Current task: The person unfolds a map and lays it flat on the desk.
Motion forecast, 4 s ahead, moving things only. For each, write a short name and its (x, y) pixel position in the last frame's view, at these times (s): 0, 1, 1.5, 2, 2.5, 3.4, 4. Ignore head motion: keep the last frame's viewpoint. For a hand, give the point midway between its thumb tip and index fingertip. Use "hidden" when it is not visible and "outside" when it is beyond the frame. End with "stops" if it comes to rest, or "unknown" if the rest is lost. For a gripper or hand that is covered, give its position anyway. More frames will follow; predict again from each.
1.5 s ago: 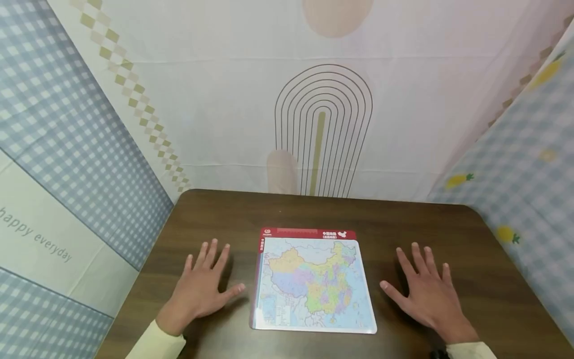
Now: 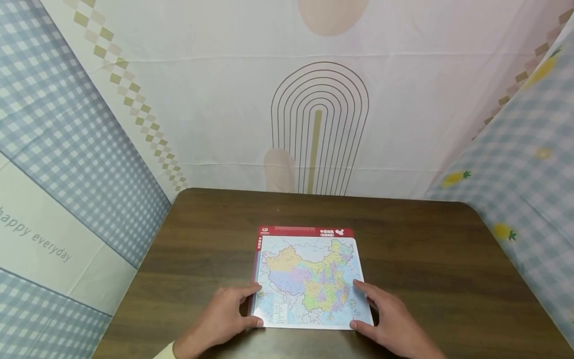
left hand: (265, 304) (266, 312) (268, 314) (274, 324) (279, 332) (291, 344) (270, 289)
right hand: (351, 301) (351, 313) (352, 311) (356, 298) (358, 285) (360, 269) (342, 282)

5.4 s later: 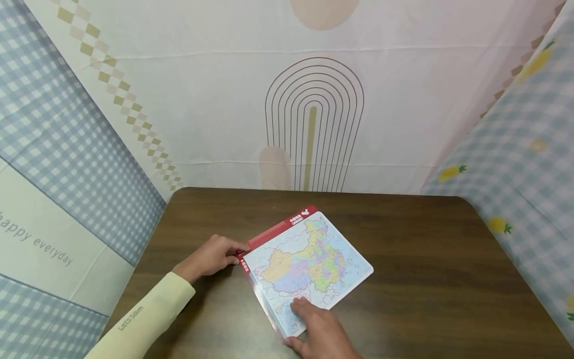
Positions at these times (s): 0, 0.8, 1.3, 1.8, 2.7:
left hand: (247, 255) (247, 257) (247, 258) (247, 264) (251, 292)
right hand: (290, 323) (290, 325) (287, 323) (295, 320) (321, 308)

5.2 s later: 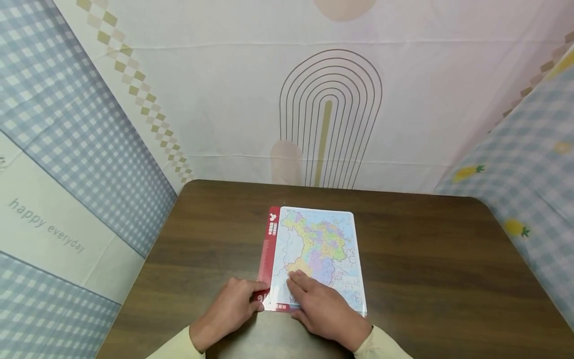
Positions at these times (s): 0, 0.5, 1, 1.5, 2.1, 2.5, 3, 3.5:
folding map of China with red border: (310, 259) (311, 260) (313, 259) (315, 260) (316, 260) (318, 259) (327, 251) (348, 255)
left hand: (271, 297) (270, 297) (271, 297) (270, 299) (268, 298) (245, 291) (216, 286) (216, 286)
right hand: (292, 296) (291, 300) (305, 294) (336, 291) (369, 283) (407, 286) (441, 299) (475, 317)

